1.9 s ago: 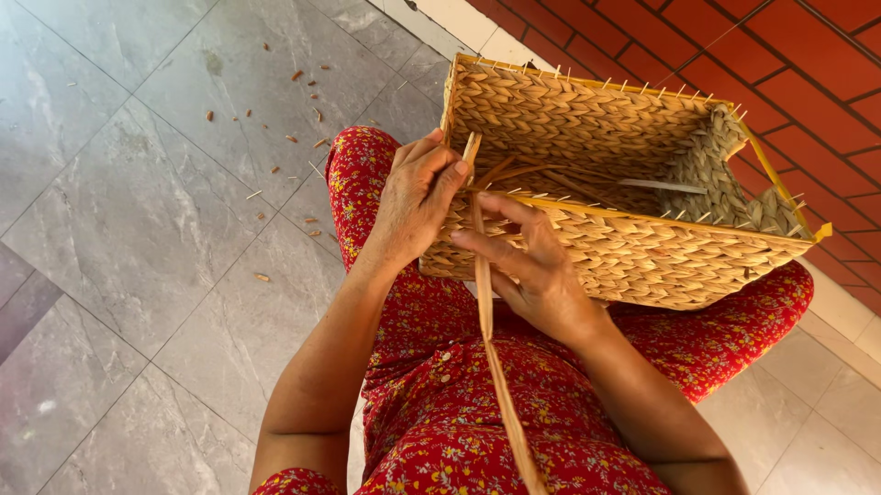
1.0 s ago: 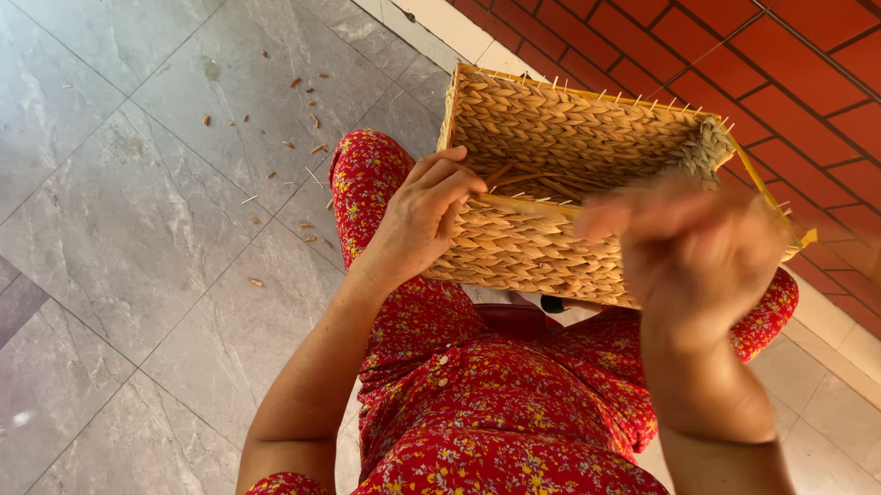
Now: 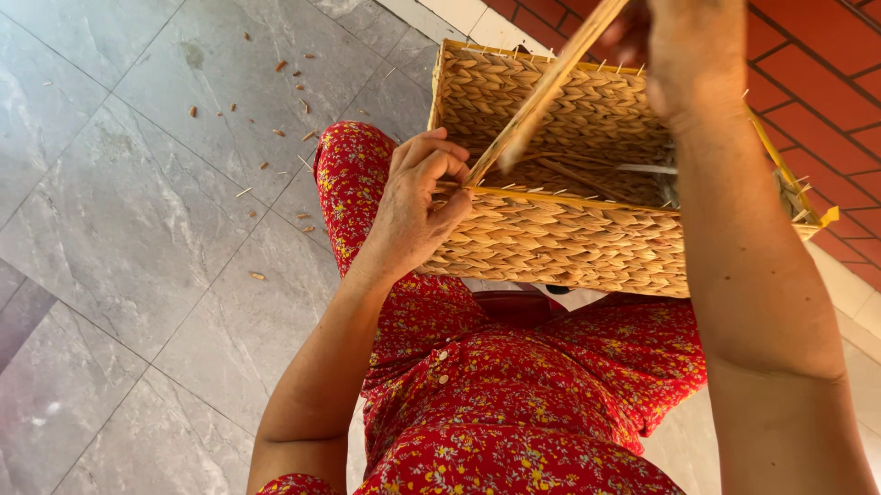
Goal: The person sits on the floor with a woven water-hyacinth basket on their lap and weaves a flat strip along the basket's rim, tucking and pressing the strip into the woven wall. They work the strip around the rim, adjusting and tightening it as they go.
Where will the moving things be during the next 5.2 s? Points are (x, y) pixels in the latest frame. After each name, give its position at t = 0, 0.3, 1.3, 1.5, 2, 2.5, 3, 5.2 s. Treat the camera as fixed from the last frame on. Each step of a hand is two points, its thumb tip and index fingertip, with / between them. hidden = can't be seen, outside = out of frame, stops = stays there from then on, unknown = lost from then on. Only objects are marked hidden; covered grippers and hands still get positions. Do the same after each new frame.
long flat water-hyacinth strip: (564, 66) (547, 69) (516, 82) (498, 74) (496, 124) (515, 344) (490, 334) (594, 76)
left hand: (466, 197)/(462, 182) (464, 198)/(459, 179) (474, 192)/(464, 171) (471, 176)/(465, 176) (459, 167)/(458, 166) (468, 168)/(463, 170) (468, 166)/(462, 169) (483, 200)/(474, 185)
right hand: outside outside/(574, 3) (535, 12)/(510, 55) (514, 47)/(509, 88) (460, 201)/(468, 188) (549, 407)/(556, 397) (495, 286)/(470, 265) outside

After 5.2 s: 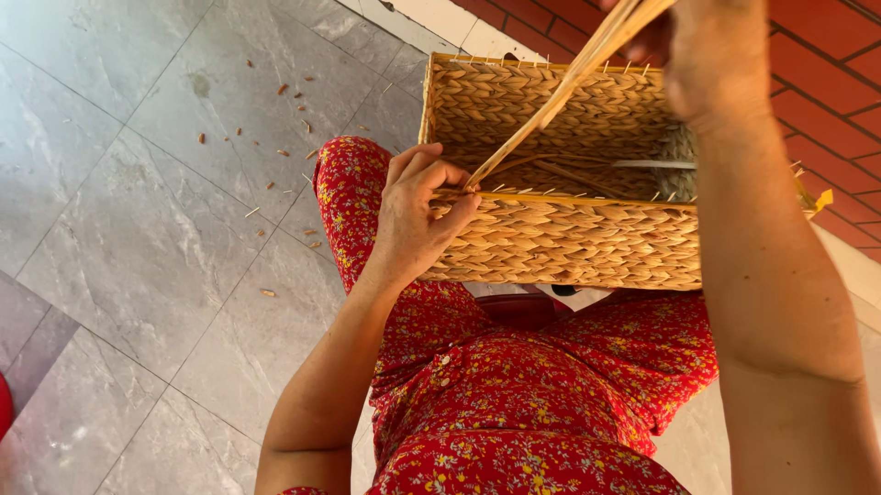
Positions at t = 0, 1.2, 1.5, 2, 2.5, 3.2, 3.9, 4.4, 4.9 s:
long flat water-hyacinth strip: (578, 71) (493, 104) (493, 105) (560, 343) (566, 331) (618, 309) (539, 83) (531, 95) (516, 101)
left hand: (476, 201)/(467, 187) (468, 181)/(463, 180) (463, 175)/(457, 178) (468, 178)/(461, 181) (472, 176)/(463, 174) (459, 203)/(481, 190) (480, 201)/(468, 189) stops
right hand: outside (527, 119)/(531, 114) (485, 214)/(491, 203) (582, 340)/(572, 337) (545, 324)/(529, 308) (683, 329)/(640, 301) unknown

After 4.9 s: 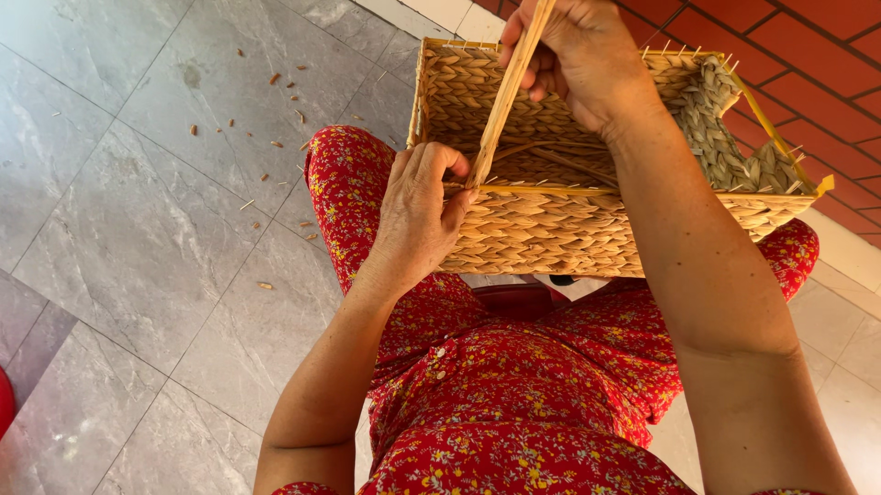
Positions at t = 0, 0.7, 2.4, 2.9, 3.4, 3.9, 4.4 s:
long flat water-hyacinth strip: (512, 80) (506, 117) (558, 283) (521, 54) (566, 73) (541, 81) (513, 93)
left hand: (472, 194)/(458, 168) (469, 174)/(465, 172) (469, 194)/(483, 171) (484, 171)/(472, 172) (482, 173)/(477, 181) (486, 193)/(471, 178) (482, 196)/(467, 182)
right hand: (531, 1)/(513, 37) (495, 197)/(500, 183) (628, 299)/(606, 289) unknown

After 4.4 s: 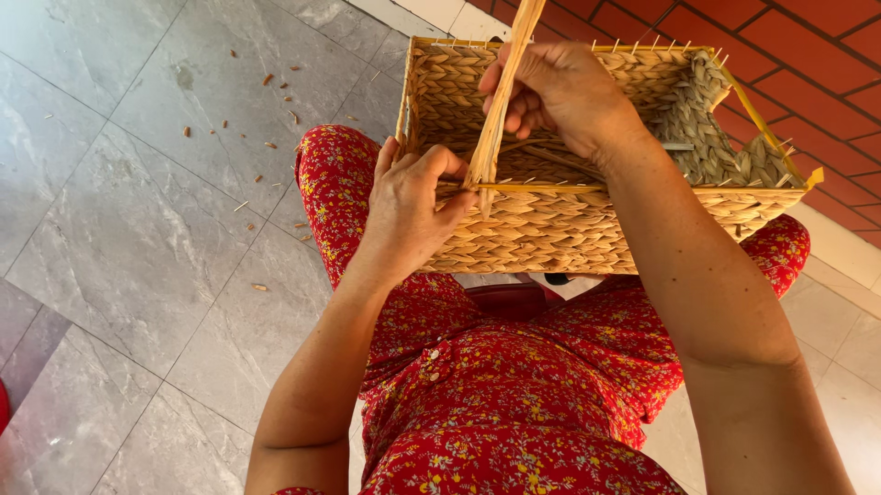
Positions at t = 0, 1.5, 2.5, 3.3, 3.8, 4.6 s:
rectangular woven water-hyacinth basket: (589, 159) (580, 162) (575, 166) (577, 162) (573, 164) (566, 166)
long flat water-hyacinth strip: (505, 85) (485, 246) (536, 301) (544, 65) (567, 80) (533, 101)
left hand: (473, 192)/(458, 178) (465, 170)/(452, 175) (456, 193)/(459, 184) (488, 174)/(476, 179) (498, 169)/(479, 176) (490, 198)/(470, 187)
right hand: (511, 49)/(492, 84) (507, 377)/(500, 372) (553, 361)/(544, 338) unknown

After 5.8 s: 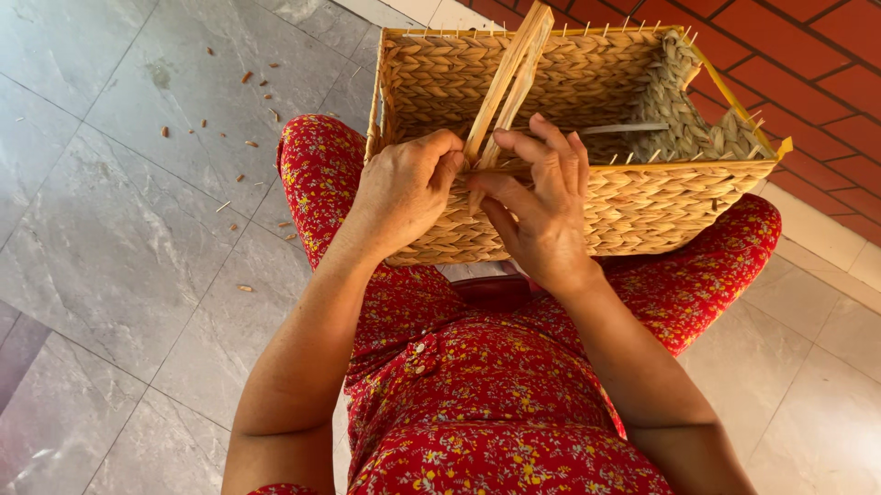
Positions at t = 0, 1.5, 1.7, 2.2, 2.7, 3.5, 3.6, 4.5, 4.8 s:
long flat water-hyacinth strip: (509, 89) (477, 338) (482, 333) (517, 49) (522, 53) (510, 83) stops
left hand: (462, 157)/(456, 158) (457, 170)/(465, 155) (457, 169)/(467, 161) (468, 171)/(463, 163) (476, 173)/(458, 160) (466, 181)/(451, 154) stops
right hand: (488, 205)/(485, 189) (446, 318)/(439, 292) (445, 320)/(436, 292) outside outside (530, 1)/(515, 29) (519, 9)/(506, 35) (499, 56)/(490, 74) (496, 63)/(487, 81)

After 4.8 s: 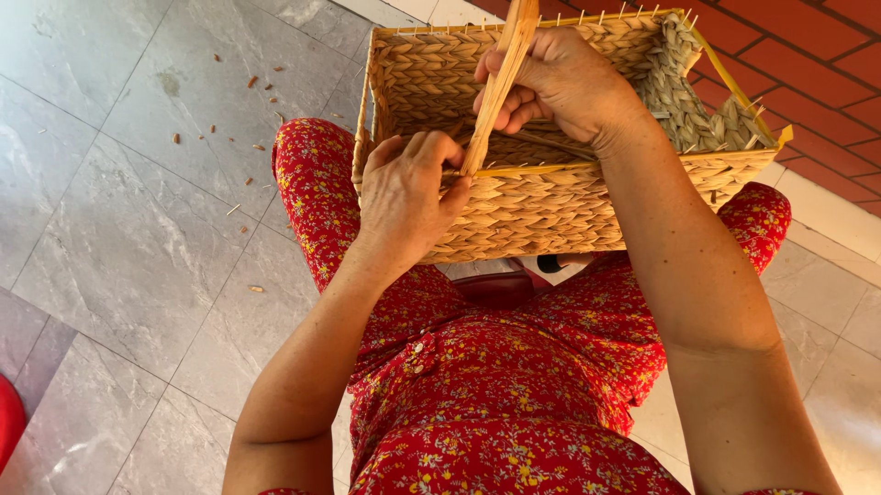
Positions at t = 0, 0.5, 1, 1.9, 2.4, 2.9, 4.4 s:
long flat water-hyacinth strip: (501, 80) (489, 90) (482, 195) (572, 313) (479, 61) (534, 48) (497, 102)
left hand: (469, 177)/(450, 159) (466, 156)/(452, 157) (467, 157)/(449, 144) (455, 184)/(469, 165) (478, 157)/(467, 156) (491, 155)/(469, 161) (473, 156)/(461, 159)
right hand: (492, 56)/(484, 75) (518, 111)/(525, 79) (492, 289)/(502, 280) (539, 298)/(529, 278) (499, 18)/(507, 10) unknown

